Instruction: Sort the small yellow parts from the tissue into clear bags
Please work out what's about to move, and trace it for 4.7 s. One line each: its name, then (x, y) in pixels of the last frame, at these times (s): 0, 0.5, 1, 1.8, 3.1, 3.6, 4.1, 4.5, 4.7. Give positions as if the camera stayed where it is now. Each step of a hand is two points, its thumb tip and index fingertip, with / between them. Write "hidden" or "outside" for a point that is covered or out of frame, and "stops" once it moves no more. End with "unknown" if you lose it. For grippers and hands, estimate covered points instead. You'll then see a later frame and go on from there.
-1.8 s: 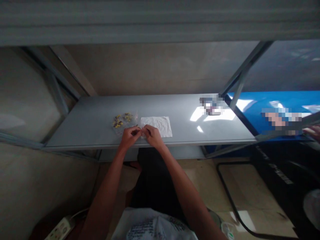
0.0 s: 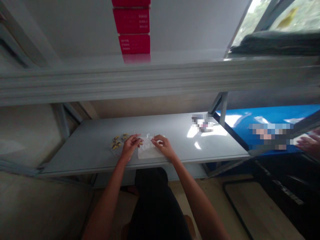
small clear zip bag: (146, 141) (147, 142) (147, 142) (172, 137) (180, 140) stops
left hand: (140, 140)/(140, 136) (142, 140)/(143, 137) (139, 138)/(140, 135) (151, 153)/(151, 150) (133, 146)/(132, 144) (135, 148)/(135, 149) (135, 147)/(135, 150) (129, 146)/(130, 146) (127, 143)/(128, 139)
right hand: (153, 141)/(152, 142) (155, 141)/(157, 133) (156, 142)/(155, 142) (176, 137)/(176, 137) (133, 150)/(132, 151) (134, 150)/(136, 153) (142, 146)/(139, 148) (139, 148)/(131, 148) (141, 142)/(133, 141)

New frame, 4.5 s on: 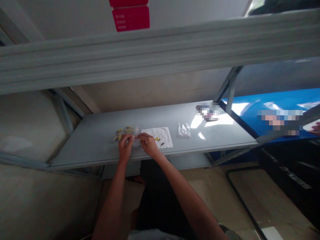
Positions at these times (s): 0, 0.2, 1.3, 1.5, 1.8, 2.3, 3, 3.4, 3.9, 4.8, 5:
small clear zip bag: (135, 138) (136, 134) (150, 133) (150, 134) (151, 134) (162, 129) (183, 128) stops
small clear zip bag: hidden hidden hidden hidden hidden hidden (126, 138) (127, 142) (133, 141) (129, 139) (127, 136)
left hand: (133, 137)/(134, 137) (130, 134)/(131, 130) (146, 129)/(145, 129) (145, 129)/(145, 130) (148, 133)/(147, 133) (137, 135)/(138, 132) (124, 137)/(122, 136) (127, 139)/(126, 138) (133, 142)/(133, 145) (123, 139)/(124, 137) (124, 136)/(125, 131)
right hand: (143, 139)/(135, 140) (145, 133)/(137, 132) (159, 133)/(158, 134) (159, 134)/(158, 135) (160, 133)/(159, 134) (169, 126)/(168, 127) (134, 141)/(134, 141) (131, 142)/(131, 146) (133, 139)/(134, 146) (136, 139)/(132, 140) (136, 134)/(130, 135)

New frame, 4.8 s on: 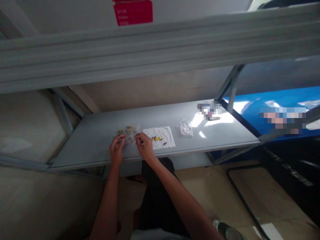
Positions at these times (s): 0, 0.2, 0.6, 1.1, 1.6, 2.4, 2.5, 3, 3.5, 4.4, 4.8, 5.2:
small clear zip bag: (130, 139) (128, 135) (144, 132) (150, 131) (152, 134) (174, 127) (181, 128) stops
small clear zip bag: hidden hidden hidden hidden hidden (130, 135) (127, 137) (128, 141) (127, 144) (133, 142) (129, 142) (133, 133)
left hand: (124, 139)/(125, 137) (125, 136)/(127, 131) (144, 131)/(138, 125) (148, 129)/(144, 125) (150, 134)/(148, 133) (134, 137)/(135, 133) (129, 140)/(130, 135) (127, 139)/(125, 138) (127, 140)/(125, 141) (132, 145)/(132, 148) (127, 143)/(127, 145) (128, 135)/(130, 131)
right hand: (138, 139)/(133, 140) (137, 134)/(131, 135) (154, 129)/(155, 132) (160, 130)/(157, 128) (160, 130)/(159, 131) (174, 124)/(175, 123) (180, 124)/(181, 122) (132, 143)/(134, 145) (129, 146)/(129, 147) (133, 142)/(135, 149) (135, 146)/(133, 141) (141, 131)/(137, 128)

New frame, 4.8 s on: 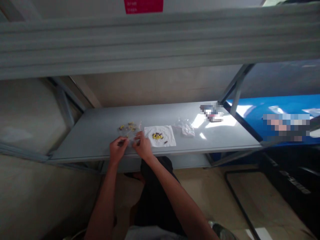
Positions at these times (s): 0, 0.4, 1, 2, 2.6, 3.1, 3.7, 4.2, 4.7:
small clear zip bag: (130, 139) (135, 130) (153, 130) (154, 132) (153, 132) (183, 125) (177, 125) stops
small clear zip bag: hidden hidden (125, 129) (125, 129) (125, 129) (126, 130) (129, 138) (134, 139) (135, 138)
left hand: (128, 139)/(129, 141) (130, 132)/(132, 128) (149, 127)/(149, 125) (152, 131)/(150, 130) (150, 130)/(148, 128) (129, 135)/(131, 129) (131, 136)/(129, 135) (134, 138)/(134, 138) (136, 142)/(136, 143)
right hand: (136, 143)/(134, 138) (143, 128)/(139, 125) (161, 129)/(159, 130) (162, 130)/(160, 131) (162, 130)/(161, 131) (184, 123)/(188, 120) (132, 140)/(132, 142) (136, 139)/(135, 141) (137, 140)/(136, 143)

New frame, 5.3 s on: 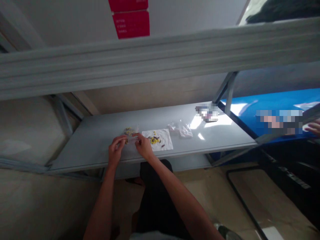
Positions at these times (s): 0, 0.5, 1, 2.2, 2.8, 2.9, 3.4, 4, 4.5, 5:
small clear zip bag: (130, 139) (149, 133) (151, 132) (173, 126) stops
left hand: (125, 140)/(127, 139) (143, 131)/(141, 127) (142, 128)/(142, 124) (134, 138)/(135, 137) (132, 138)/(134, 135) (135, 139)/(136, 138) (137, 139)/(137, 144) (137, 140)/(138, 142) (138, 140)/(137, 144) (134, 139)/(133, 145)
right hand: (138, 142)/(132, 135) (158, 129)/(153, 126) (157, 132)/(156, 133) (136, 137)/(136, 143) (139, 139)/(139, 141) (139, 140)/(138, 141) (137, 140)/(138, 144) (137, 143)/(137, 146) (141, 142)/(139, 146) (140, 144)/(135, 144)

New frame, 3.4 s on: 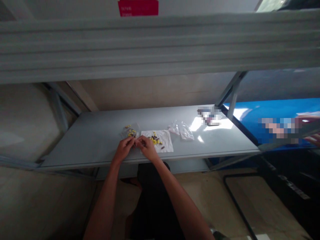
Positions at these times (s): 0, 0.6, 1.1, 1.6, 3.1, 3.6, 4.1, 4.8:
small clear zip bag: (134, 136) (135, 138) (137, 141) (134, 141) (149, 135) (168, 130) (175, 128) (175, 128)
small clear zip bag: hidden hidden hidden hidden hidden (133, 134) (130, 137) (136, 140)
left hand: (136, 140)/(136, 145) (136, 141)/(136, 143) (137, 140)/(136, 145) (133, 140)/(132, 145) (141, 129)/(141, 125) (134, 136)/(134, 132) (130, 136)/(129, 134) (137, 142)/(138, 141)
right hand: (136, 141)/(137, 145) (136, 144)/(135, 147) (140, 143)/(138, 147) (138, 145)/(133, 145) (159, 136)/(158, 137) (172, 128)/(171, 130) (148, 137)/(149, 138) (137, 139)/(138, 146)

